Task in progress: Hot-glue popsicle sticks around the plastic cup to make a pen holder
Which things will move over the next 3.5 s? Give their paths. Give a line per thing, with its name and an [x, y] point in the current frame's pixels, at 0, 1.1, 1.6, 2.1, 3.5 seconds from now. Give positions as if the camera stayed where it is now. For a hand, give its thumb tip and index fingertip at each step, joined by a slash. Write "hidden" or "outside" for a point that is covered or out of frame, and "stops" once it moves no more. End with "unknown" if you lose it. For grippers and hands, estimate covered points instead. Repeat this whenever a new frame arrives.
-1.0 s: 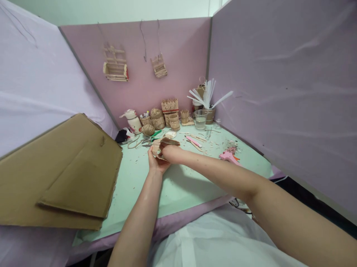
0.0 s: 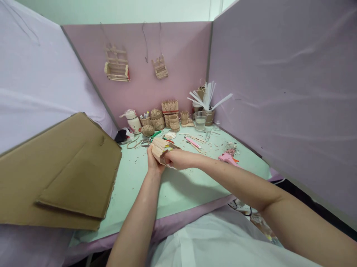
plastic cup covered with popsicle sticks: [162, 151] [160, 148] [161, 148] [158, 150] [169, 157]
left hand: [151, 144]/[162, 140] [152, 146]/[162, 142] [145, 147]/[157, 144] [148, 147]/[162, 146] [169, 170]/[165, 147]
right hand: [172, 166]/[172, 165] [162, 156]/[161, 157] [197, 150]/[195, 155] unknown

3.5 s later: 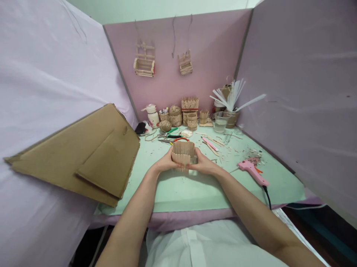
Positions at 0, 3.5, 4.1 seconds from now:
plastic cup covered with popsicle sticks: [184, 154] [193, 156] [193, 156]
wooden popsicle stick: hidden [214, 130] [194, 156]
left hand: [184, 167]/[182, 144] [192, 171]/[183, 142] [183, 153]/[183, 152]
right hand: [186, 166]/[188, 146] [217, 141]/[221, 138] [208, 158]/[206, 156]

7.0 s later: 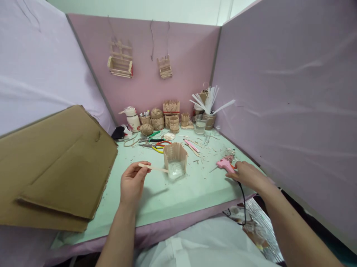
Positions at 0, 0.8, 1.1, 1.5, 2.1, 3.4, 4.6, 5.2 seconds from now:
pink hot glue gun: [226, 165] [232, 150] [200, 174] [187, 184] [187, 184] [190, 182] [193, 178] [224, 169]
wooden popsicle stick: [153, 168] [154, 173] [157, 174] [156, 175] [156, 176] [157, 175] [157, 175] [162, 177]
left hand: [147, 166]/[145, 165] [146, 169]/[145, 167] [149, 172]/[148, 169] [151, 174]/[149, 172] [154, 177]/[151, 175] [151, 176]/[149, 174] [149, 175]/[148, 173] [156, 175]/[155, 173]
right hand: [228, 172]/[236, 173] [230, 154]/[219, 155] [203, 179]/[194, 184] [189, 190]/[183, 194] [188, 191]/[183, 198] [191, 188]/[189, 196] [194, 184]/[195, 194] [223, 173]/[228, 178]

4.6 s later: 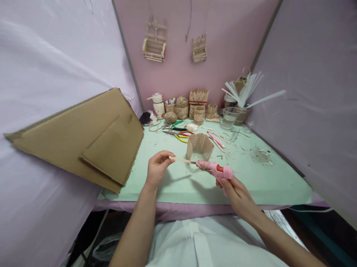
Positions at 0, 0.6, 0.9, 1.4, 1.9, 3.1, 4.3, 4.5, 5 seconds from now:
pink hot glue gun: [217, 171] [253, 169] [253, 169] [258, 176] stops
wooden popsicle stick: [182, 159] [186, 162] [189, 164] [195, 164] [200, 164] [197, 155] stops
left hand: [175, 158]/[173, 157] [181, 160]/[180, 158] [187, 162]/[188, 161] [194, 165]/[192, 152] [192, 153]/[198, 147] [193, 155]/[196, 155] stops
right hand: [220, 176]/[218, 186] [253, 172]/[258, 179] [240, 167]/[243, 166] [200, 161]/[201, 166] [208, 157]/[209, 162] [198, 152]/[201, 155] [199, 150]/[202, 154] [199, 149]/[202, 153] [197, 161]/[197, 151]

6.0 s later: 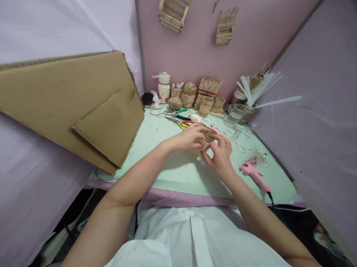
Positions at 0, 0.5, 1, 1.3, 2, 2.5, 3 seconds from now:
left hand: [201, 146]/[203, 148] [201, 146]/[203, 148] [201, 146]/[203, 146] [202, 146]/[203, 146] [193, 152]/[197, 127] [206, 141]/[198, 126] [204, 140]/[195, 127]
right hand: [203, 149]/[205, 150] [203, 150]/[205, 148] [206, 145]/[207, 146] [206, 144]/[207, 146] [198, 153]/[214, 134] [209, 141]/[209, 130] [205, 146]/[209, 130]

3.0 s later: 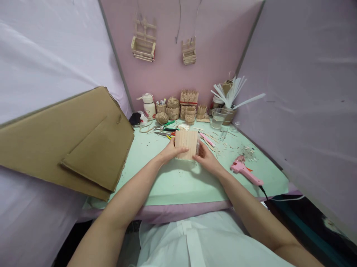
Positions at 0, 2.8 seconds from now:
left hand: [190, 149]/[181, 137] [185, 165]/[185, 138]
right hand: [192, 154]/[195, 138] [224, 117]/[226, 108]

